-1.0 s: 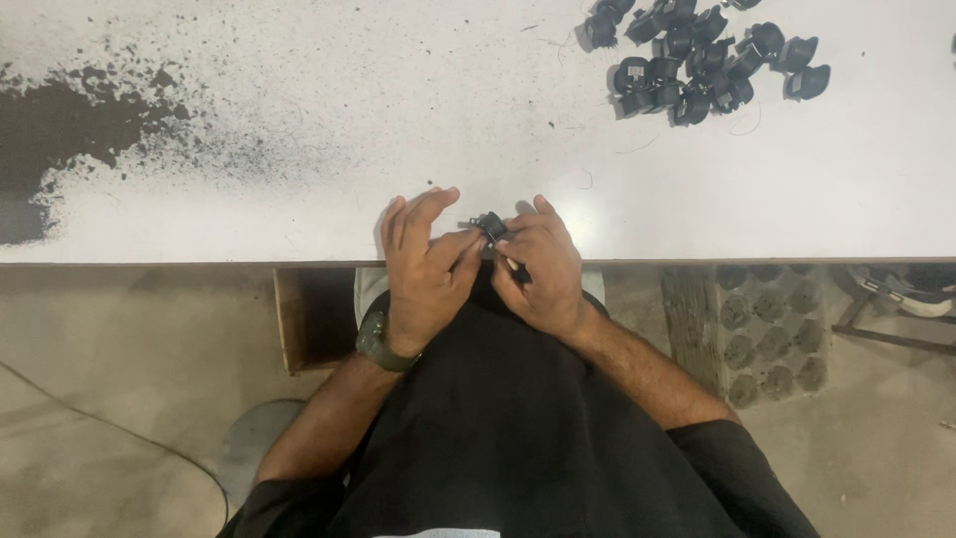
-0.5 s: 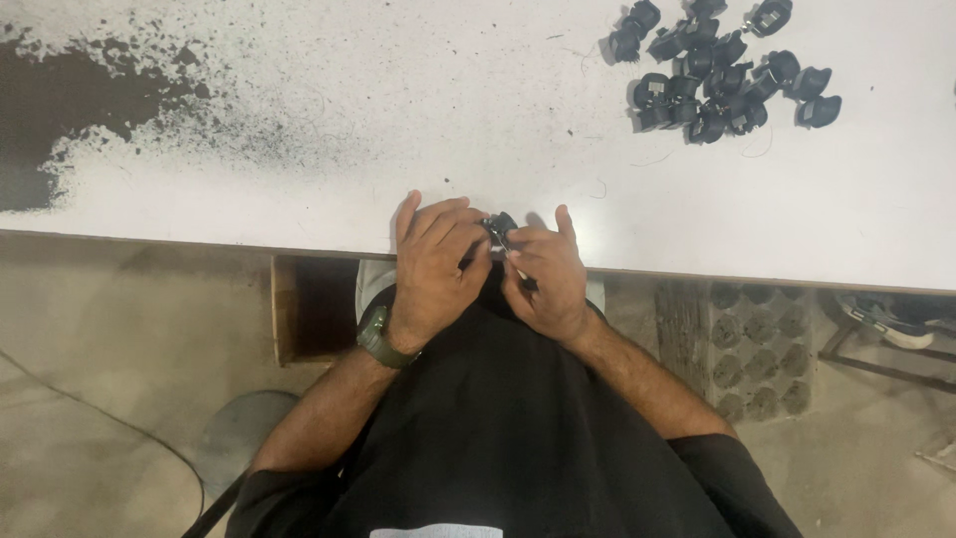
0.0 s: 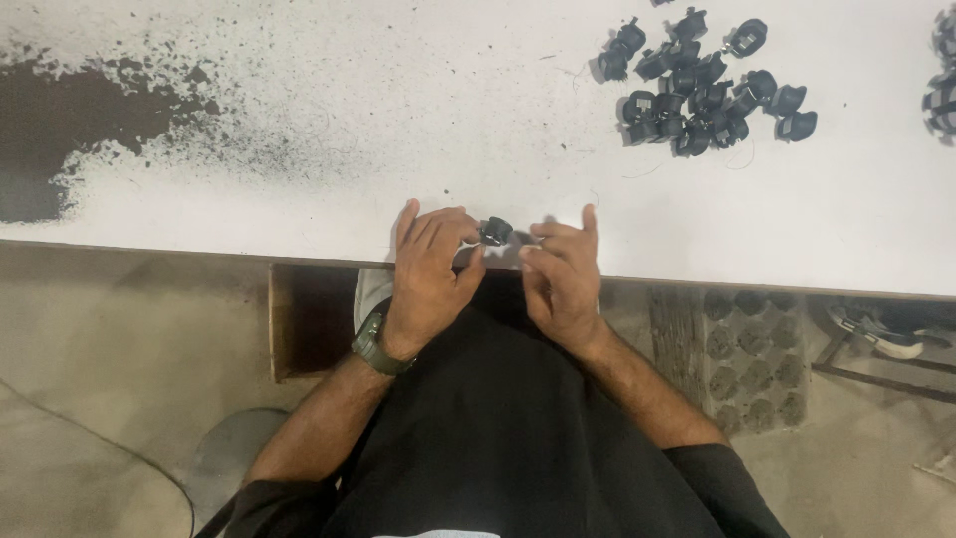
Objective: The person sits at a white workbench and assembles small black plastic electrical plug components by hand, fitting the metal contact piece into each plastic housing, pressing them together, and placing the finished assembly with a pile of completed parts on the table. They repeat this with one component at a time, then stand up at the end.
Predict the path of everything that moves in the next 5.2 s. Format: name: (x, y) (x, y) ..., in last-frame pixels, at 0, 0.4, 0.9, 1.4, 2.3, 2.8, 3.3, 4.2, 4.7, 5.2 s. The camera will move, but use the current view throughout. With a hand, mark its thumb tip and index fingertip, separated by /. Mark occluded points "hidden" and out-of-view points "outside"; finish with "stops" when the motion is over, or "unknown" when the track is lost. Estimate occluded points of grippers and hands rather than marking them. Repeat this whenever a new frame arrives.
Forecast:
small black plastic component: (496, 230) (490, 238) (488, 244) (495, 240) (561, 191) hidden hidden hidden hidden hidden
small blade with taped handle: (530, 250) (515, 213) (502, 218) (515, 246) (598, 207) (767, 89) outside (545, 94) (610, 146) (486, 243)
pile of small black plastic components: (699, 93) (699, 93) (699, 93) (699, 93) (699, 93) (676, 82) (844, 9) stops
left hand: (479, 249)/(475, 235) (468, 240)/(467, 228) (474, 254)/(475, 245) (474, 253)/(464, 249) (525, 229)/(518, 212) (645, 169)/(683, 28) outside (471, 272)/(482, 216) (299, 142)/(263, 90) (370, 339)/(365, 297)
right hand: (524, 256)/(519, 249) (495, 257)/(501, 229) (484, 265)/(495, 235) (502, 265)/(503, 248) (594, 219)/(606, 203) (765, 87)/(772, 77) outside (537, 94)/(539, 44) (608, 159)/(603, 135) (491, 250)/(487, 238)

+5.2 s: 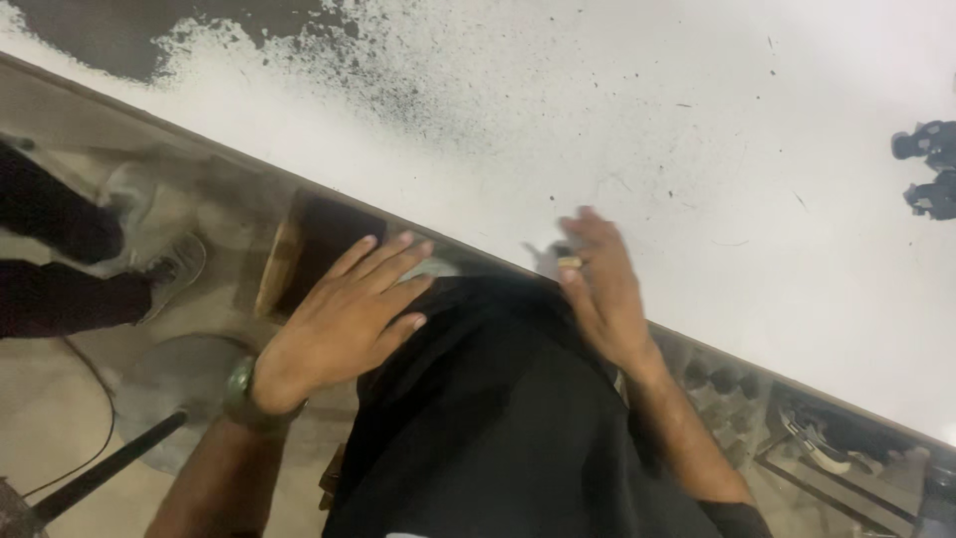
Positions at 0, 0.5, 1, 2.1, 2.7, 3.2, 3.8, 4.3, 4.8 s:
small blade with taped handle: (568, 260) (698, 239) (704, 246) (701, 242) (704, 250) (690, 225) (654, 90) (446, 279) (665, 178)
left hand: (422, 316)/(429, 272) (542, 298)/(532, 297) (332, 344)/(324, 342) (573, 322)/(583, 317) (459, 219)/(430, 199) (477, 296)/(469, 259) (387, 337)/(387, 316) (372, 334)/(366, 324) (524, 262)/(520, 199)
right hand: (571, 269)/(569, 255) (677, 225)/(662, 221) (704, 250)/(693, 243) (698, 247)/(688, 243) (700, 256)/(689, 251) (686, 231)/(679, 224) (633, 79)/(664, 34) (443, 291)/(437, 273) (592, 236)/(545, 169)

